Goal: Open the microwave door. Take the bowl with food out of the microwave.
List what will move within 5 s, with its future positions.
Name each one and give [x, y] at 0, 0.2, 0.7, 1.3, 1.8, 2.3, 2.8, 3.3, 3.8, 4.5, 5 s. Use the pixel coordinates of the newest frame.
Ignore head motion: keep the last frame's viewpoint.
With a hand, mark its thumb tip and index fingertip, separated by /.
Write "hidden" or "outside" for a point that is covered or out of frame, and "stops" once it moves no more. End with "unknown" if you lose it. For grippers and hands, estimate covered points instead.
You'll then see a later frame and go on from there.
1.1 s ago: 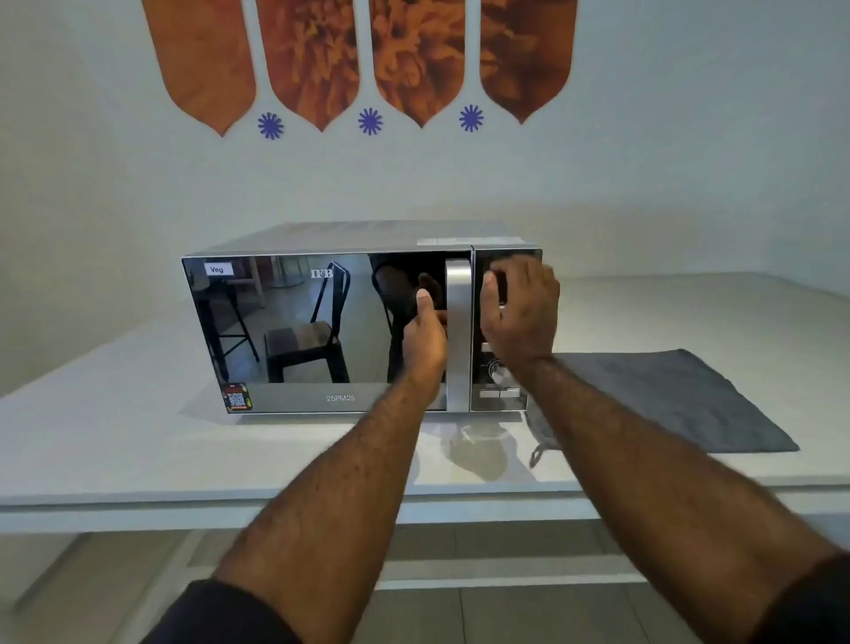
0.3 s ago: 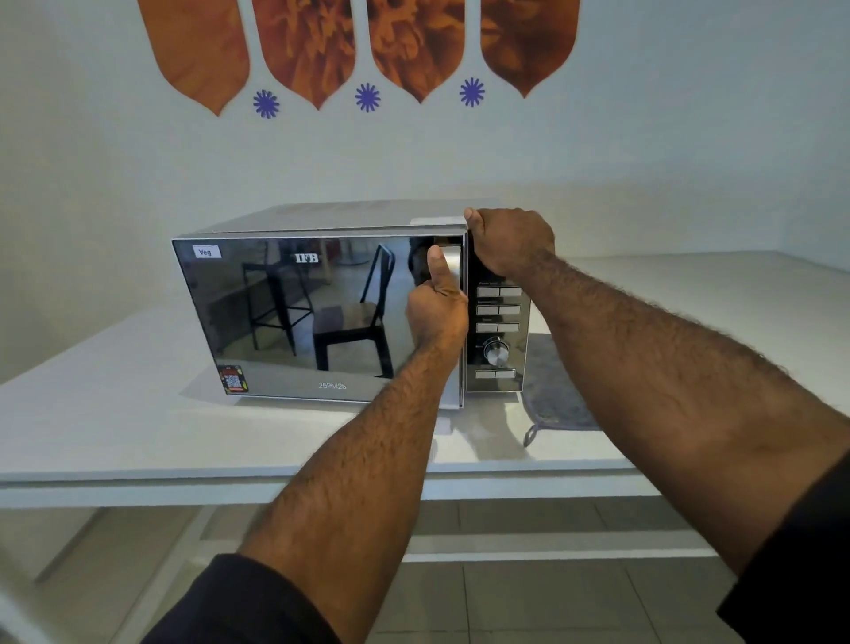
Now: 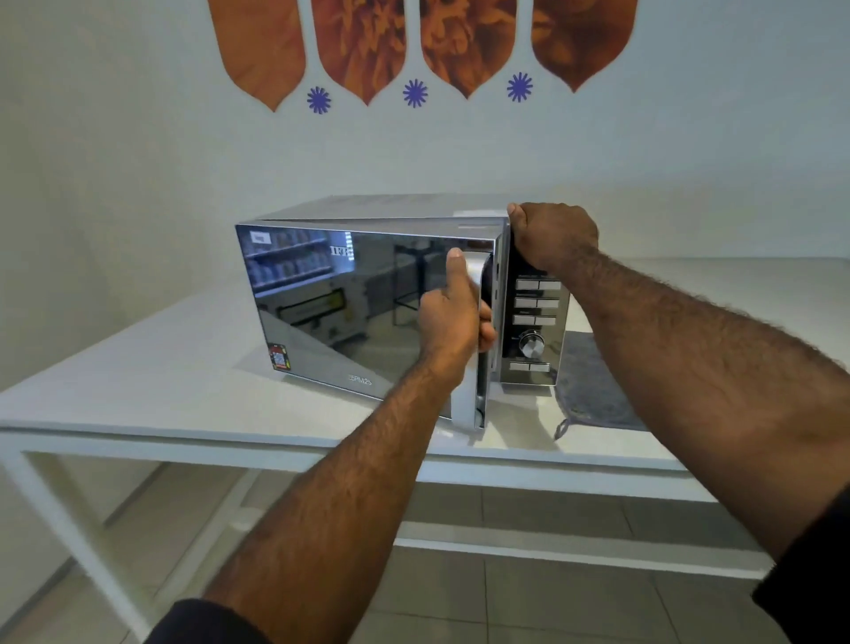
mirrored microwave door with silver handle: [356, 319] [344, 330] [304, 366] [215, 368] [176, 395] [143, 386] stops
glass bowl with orange food: hidden hidden [401, 299] [401, 299] [401, 299] [401, 299] [402, 300] [404, 297] [420, 312] [603, 342] [680, 341]
left hand: [457, 250]/[489, 299] [424, 257]/[456, 298] [274, 256]/[283, 296] [189, 308]/[215, 267] [249, 294]/[225, 251] [345, 267]/[349, 278] [368, 269]/[383, 283] [352, 264]/[383, 274] [348, 290]/[399, 286] [517, 305]/[560, 302] [628, 303]/[647, 312]
right hand: [514, 201]/[527, 218] [516, 204]/[530, 222] [513, 207]/[533, 236] [436, 225]/[447, 212] [423, 282]/[421, 277] [432, 278]/[430, 283] [428, 266]/[418, 279] [443, 264]/[418, 274] [474, 277]/[431, 283] [700, 307]/[619, 302] [762, 318]/[699, 320]

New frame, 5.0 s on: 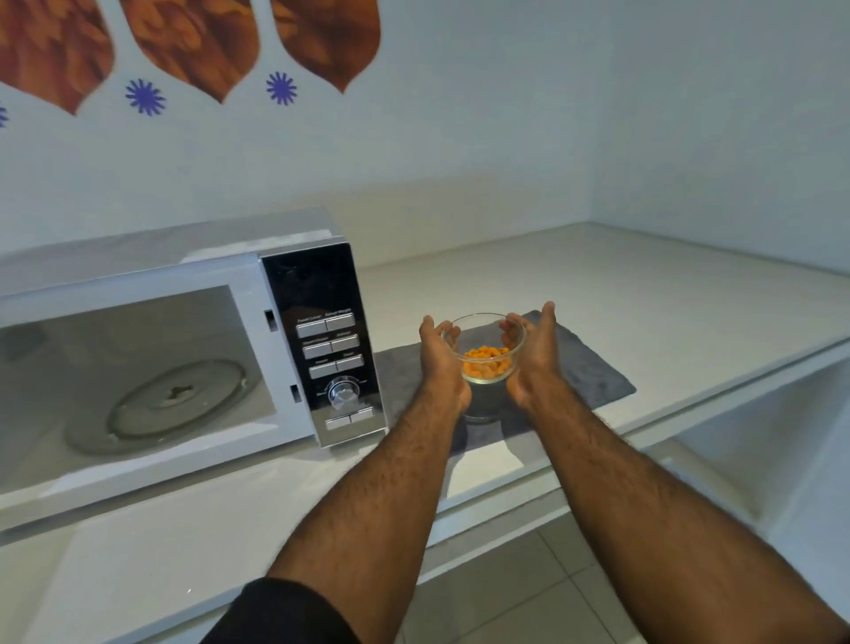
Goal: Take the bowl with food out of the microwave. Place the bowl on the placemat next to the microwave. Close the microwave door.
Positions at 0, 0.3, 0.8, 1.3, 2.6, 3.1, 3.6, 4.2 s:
mirrored microwave door with silver handle: outside outside outside outside outside [108, 428] [140, 398] [148, 393]
glass bowl with orange food: [485, 351] [486, 362] [472, 382] stops
left hand: [432, 316]/[454, 319] [447, 327]/[469, 335] [436, 275]/[445, 278] [87, 142]/[131, 176] outside [56, 296]/[52, 278] [77, 259]/[93, 284] [85, 254]/[100, 294]
right hand: [546, 303]/[499, 315] [541, 325]/[503, 333] [506, 234]/[484, 252] [237, 187]/[271, 177] [184, 231]/[234, 249] [203, 298]/[230, 373] [206, 280]/[232, 347] [232, 254]/[273, 274]

